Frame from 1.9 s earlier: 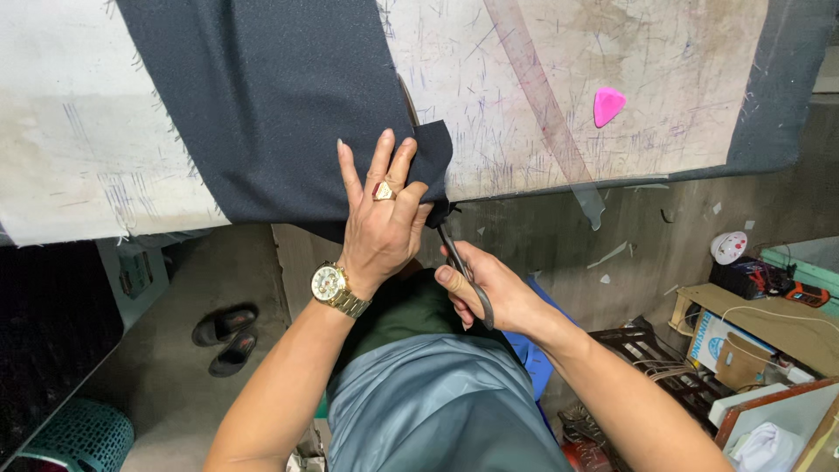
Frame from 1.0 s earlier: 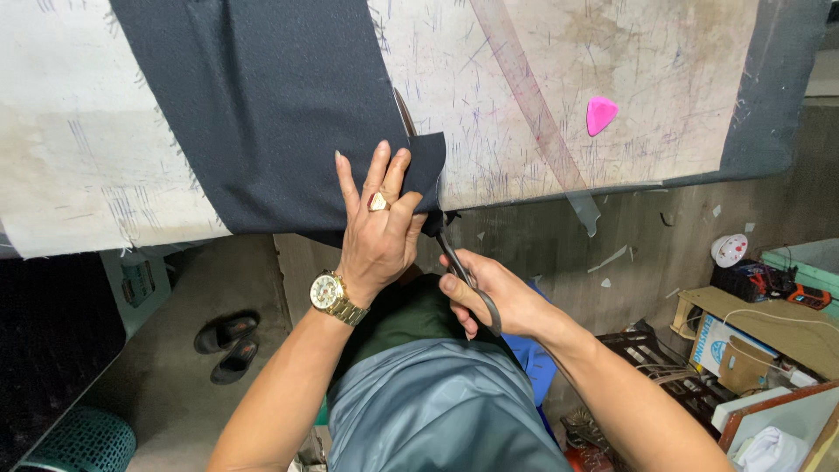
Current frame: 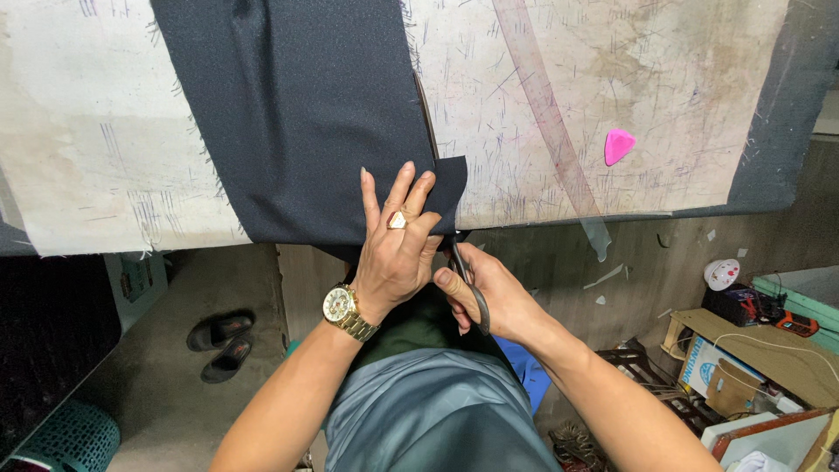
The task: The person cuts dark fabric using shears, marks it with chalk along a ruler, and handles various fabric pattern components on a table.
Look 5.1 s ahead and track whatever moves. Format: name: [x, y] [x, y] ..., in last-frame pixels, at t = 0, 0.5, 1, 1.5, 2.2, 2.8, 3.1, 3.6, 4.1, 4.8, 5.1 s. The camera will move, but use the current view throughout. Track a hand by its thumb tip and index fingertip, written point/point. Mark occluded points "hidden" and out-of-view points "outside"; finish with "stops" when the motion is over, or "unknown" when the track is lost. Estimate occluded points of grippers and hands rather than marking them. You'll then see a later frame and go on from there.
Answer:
large metal tailor's shears: [450, 216] [449, 217] [451, 210] [457, 210] [439, 177] [437, 176] [436, 176] [438, 172] [428, 141] stops
plain dark fabric panel: [311, 128] [309, 126] [293, 86] [287, 58] [285, 48] [285, 51] [285, 49] [284, 45] [282, 31] stops
left hand: [442, 234]/[441, 218] [441, 233]/[439, 218] [370, 216]/[368, 203] [408, 129]/[394, 117] [422, 128]/[415, 130] [421, 127]/[415, 128] [421, 127]/[415, 128] [414, 125]/[408, 129] stops
right hand: [436, 270]/[438, 276] [433, 271]/[436, 275] [452, 269]/[448, 281] [463, 269]/[453, 279] [428, 242]/[426, 240] [425, 236]/[426, 234] [424, 234]/[424, 236] [432, 233]/[427, 240] [411, 205]/[414, 207] stops

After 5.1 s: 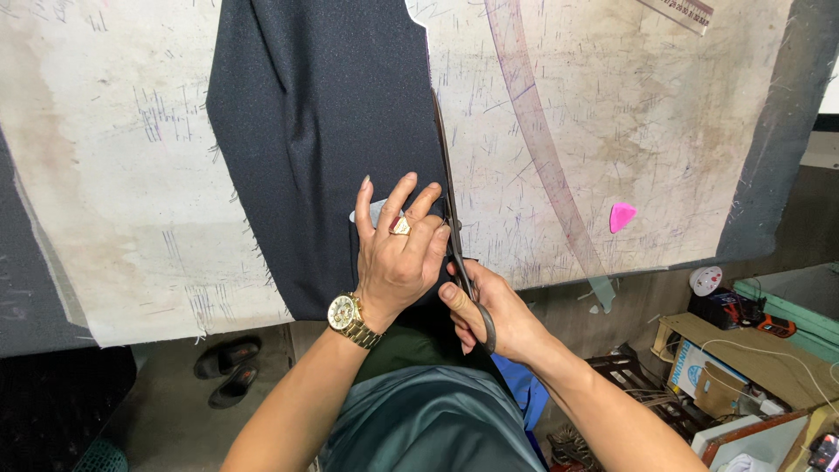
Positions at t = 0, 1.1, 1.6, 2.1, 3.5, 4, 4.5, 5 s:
large metal tailor's shears: [454, 223] [451, 217] [452, 213] [445, 178] [443, 173] stops
plain dark fabric panel: [332, 148] [329, 144] [326, 140] [316, 128] [311, 122] [310, 115] stops
left hand: [447, 225]/[441, 227] [445, 226]/[441, 225] [441, 227]/[436, 228] [434, 226]/[432, 228] stops
right hand: [442, 286]/[439, 281] [440, 278]/[436, 275] [443, 273]/[438, 274] [426, 241]/[426, 248] [422, 236]/[425, 248] [419, 233]/[421, 249] stops

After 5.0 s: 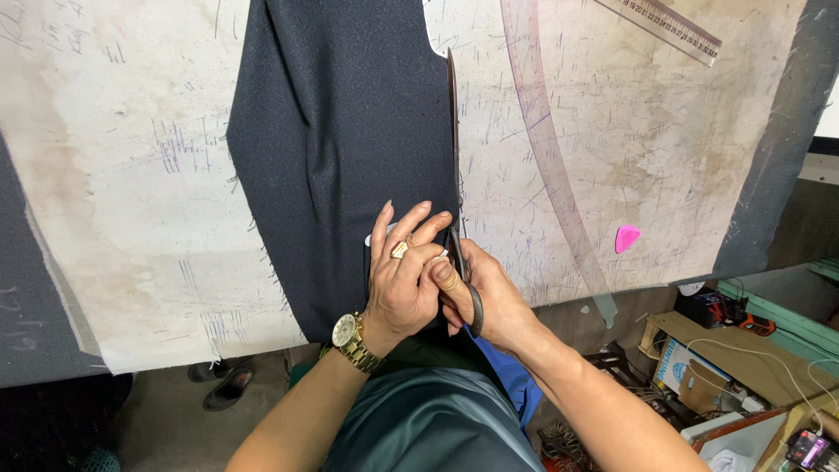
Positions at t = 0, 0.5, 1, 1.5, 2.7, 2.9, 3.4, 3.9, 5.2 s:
large metal tailor's shears: [456, 201] [456, 200] [456, 201] [523, 207] [717, 179] stops
plain dark fabric panel: [345, 165] [344, 164] [347, 164] [356, 189] [302, 210] stops
clear curved ruler: [540, 134] [540, 134] [540, 134] [540, 134] [540, 134] [523, 117] [618, 98] [696, 171] [527, 103]
red hand brush: hidden hidden hidden hidden outside outside outside [445, 64] outside
left hand: [447, 261]/[444, 258] [446, 259]/[444, 256] [447, 257]/[445, 254] [428, 279]/[422, 261] [148, 117]/[131, 78] outside outside [363, 127]/[375, 85] [150, 251]/[96, 216]
right hand: [433, 262]/[433, 273] [434, 261]/[434, 272] [435, 260]/[436, 273] [509, 273]/[493, 271] [694, 248]/[686, 243] [568, 236]/[588, 213] [638, 266]/[633, 253] [671, 304]/[666, 299] [501, 246]/[504, 241]

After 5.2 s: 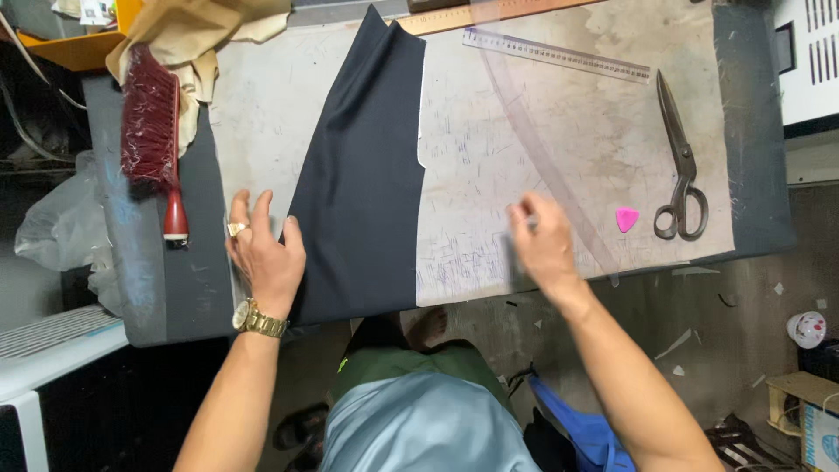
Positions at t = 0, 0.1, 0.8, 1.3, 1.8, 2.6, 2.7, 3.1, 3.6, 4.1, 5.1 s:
plain dark fabric panel: [362, 190] [362, 190] [361, 210] [396, 225] [400, 184] stops
clear curved ruler: [531, 142] [531, 142] [531, 142] [531, 142] [531, 142] [516, 118] [504, 121] [470, 235] [386, 207] [419, 197] [436, 213]
wooden ruler: [485, 12] [485, 12] [485, 12] [485, 12] [485, 12] [485, 12] [485, 12] [485, 12] [513, 3] outside outside
left hand: [290, 222]/[270, 195] [287, 228]/[260, 205] [307, 266]/[297, 265] [328, 251]/[306, 231] [318, 263]/[297, 243] [424, 85]/[431, 59] [426, 105]/[437, 78] [428, 198]/[461, 184] [417, 213]/[421, 218] [425, 173]/[416, 151] [442, 159]/[436, 117]
right hand: [506, 211]/[509, 209] [445, 280]/[448, 281] [440, 327]/[449, 332] [483, 366]/[475, 362] [486, 339]/[491, 341] [555, 219]/[560, 209] [540, 217]/[538, 211] [552, 210]/[551, 227] [455, 44]/[453, 12] [462, 14]/outside [617, 224]/[643, 211]

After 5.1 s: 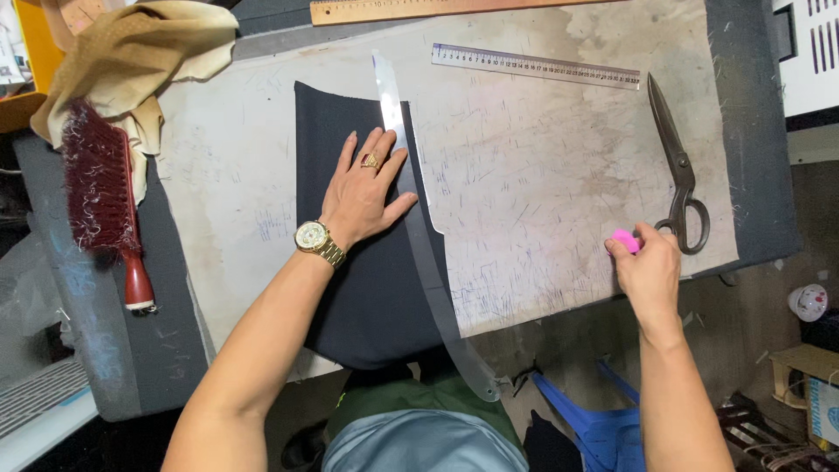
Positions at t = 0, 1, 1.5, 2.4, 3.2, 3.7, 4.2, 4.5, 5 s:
pink triangular tailor's chalk: [625, 240] [460, 294] [458, 292] [458, 289] [456, 287] [456, 287] [457, 287] [457, 286] [472, 283]
right hand: [610, 243]/[637, 226] [448, 298]/[452, 291] [446, 295]/[449, 289] [446, 294]/[449, 289] [445, 293]/[449, 289] [445, 293]/[449, 288] [444, 292]/[449, 288] [444, 291]/[448, 287] [457, 285]/[457, 280]

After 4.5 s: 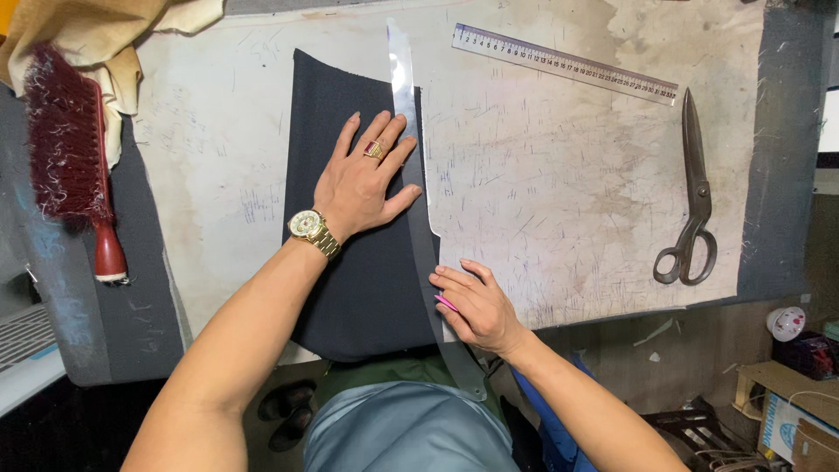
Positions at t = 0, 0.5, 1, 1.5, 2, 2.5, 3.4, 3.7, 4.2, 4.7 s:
clear curved ruler: [419, 226] [423, 233] [368, 254] hidden hidden hidden hidden hidden hidden [318, 297]
pink triangular tailor's chalk: [447, 303] [462, 299] [745, 213] [725, 214] stops
dark jacket panel with white basting stitches: hidden hidden hidden outside outside outside outside outside outside [520, 343]
left hand: [420, 186]/[414, 140] [420, 185]/[414, 142] [376, 225]/[363, 186] [480, 286]/[498, 265] [541, 450]/[568, 446] outside outside outside outside [435, 283]/[443, 276]
right hand: [433, 302]/[438, 298] [448, 297]/[448, 291] [743, 209]/[762, 201] [715, 314]/[691, 323] outside outside outside outside outside outside

